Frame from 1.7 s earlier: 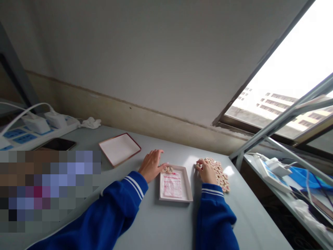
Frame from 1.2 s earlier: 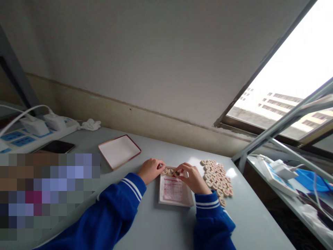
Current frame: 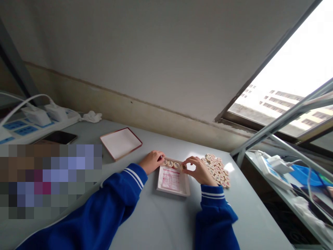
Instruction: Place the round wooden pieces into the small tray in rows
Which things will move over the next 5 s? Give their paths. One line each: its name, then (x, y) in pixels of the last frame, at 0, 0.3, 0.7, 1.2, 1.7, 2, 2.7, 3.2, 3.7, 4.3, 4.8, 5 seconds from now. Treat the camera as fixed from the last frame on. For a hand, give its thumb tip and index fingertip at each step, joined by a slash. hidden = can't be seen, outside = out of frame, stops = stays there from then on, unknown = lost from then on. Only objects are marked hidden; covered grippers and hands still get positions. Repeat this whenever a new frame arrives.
round wooden chess piece: hidden hidden (203, 161) (187, 159) (167, 168) (165, 168) hidden hidden hidden (164, 168) stops
round wooden chess piece: hidden hidden hidden hidden hidden hidden (200, 169) (193, 163) (171, 168) stops
round wooden chess piece: hidden hidden hidden hidden hidden hidden hidden hidden hidden (207, 176) (195, 170) (178, 173)
left hand: (164, 157)/(166, 159) (164, 157)/(166, 160) (164, 156)/(166, 159) (165, 156)/(166, 151) (166, 157)/(166, 152) (168, 163)/(166, 159) (166, 166)/(166, 155) (166, 164)/(166, 158) stops
right hand: (182, 170)/(182, 165) (182, 167)/(183, 164) (203, 163)/(204, 160) (186, 162)/(187, 159) (165, 173)/(168, 171) (168, 170)/(168, 170) (200, 168)/(202, 169) (191, 163)/(193, 161) (173, 173)/(172, 168) (205, 177)/(205, 171) (193, 174)/(193, 168) (177, 177)/(175, 172)

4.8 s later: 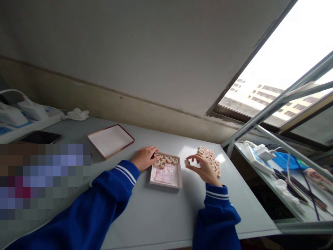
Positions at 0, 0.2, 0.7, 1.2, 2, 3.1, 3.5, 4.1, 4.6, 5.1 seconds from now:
round wooden chess piece: (187, 162) (170, 166) stops
round wooden chess piece: hidden hidden hidden (202, 163) (174, 166) (175, 155) stops
round wooden chess piece: hidden hidden hidden hidden hidden hidden (204, 170) (159, 155) (159, 158) (158, 157)
left hand: (158, 156)/(159, 153) (159, 156)/(159, 154) (158, 156)/(159, 154) (158, 156)/(159, 153) (158, 156)/(159, 153) (157, 154)/(158, 153) (155, 151)/(157, 152) (157, 144)/(158, 144) stops
right hand: (185, 166)/(185, 161) (170, 170)/(168, 165) (183, 162)/(184, 162) (202, 162)/(203, 163) (175, 169)/(175, 165) (190, 162)/(192, 162) (203, 170)/(204, 168) (160, 160)/(158, 154) (160, 161)/(162, 158) (187, 153)/(187, 151)

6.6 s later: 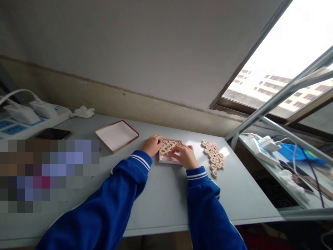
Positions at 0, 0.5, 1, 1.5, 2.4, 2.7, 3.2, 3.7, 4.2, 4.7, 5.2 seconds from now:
round wooden chess piece: hidden hidden (198, 153) (177, 151) (174, 153) stops
round wooden chess piece: hidden hidden hidden hidden hidden (204, 145) (187, 146) (180, 154) stops
round wooden chess piece: hidden hidden hidden hidden hidden hidden hidden hidden hidden (199, 146) (165, 153)
left hand: (161, 140)/(163, 138) (161, 140)/(163, 137) (167, 146)/(161, 132) (165, 148)/(162, 135) (164, 144)/(162, 135) stops
right hand: (170, 154)/(172, 153) (203, 150)/(203, 147) (197, 152)/(199, 152) (174, 156)/(176, 151) (204, 150)/(204, 148) (204, 146)/(205, 144) (187, 149)/(188, 146) (181, 156)/(182, 154) (204, 144)/(202, 141) (200, 145)/(199, 144) (164, 158)/(162, 151)

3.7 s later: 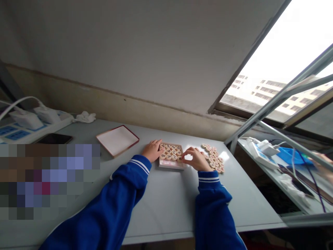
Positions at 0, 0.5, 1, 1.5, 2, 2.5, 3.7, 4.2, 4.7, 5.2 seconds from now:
round wooden chess piece: hidden hidden (199, 151) (165, 158) (163, 161) stops
round wooden chess piece: hidden hidden hidden hidden hidden (212, 168) (169, 161) stops
round wooden chess piece: hidden hidden hidden hidden hidden hidden (216, 180) (216, 180) (214, 181) (179, 162)
right hand: (181, 161)/(181, 158) (203, 148)/(202, 146) (199, 149)/(199, 149) (164, 163)/(162, 156) (168, 159)/(170, 161) (212, 165)/(214, 165) (171, 162)/(169, 159) (178, 163)/(177, 165) (213, 182)/(216, 179) (179, 164)/(180, 156)

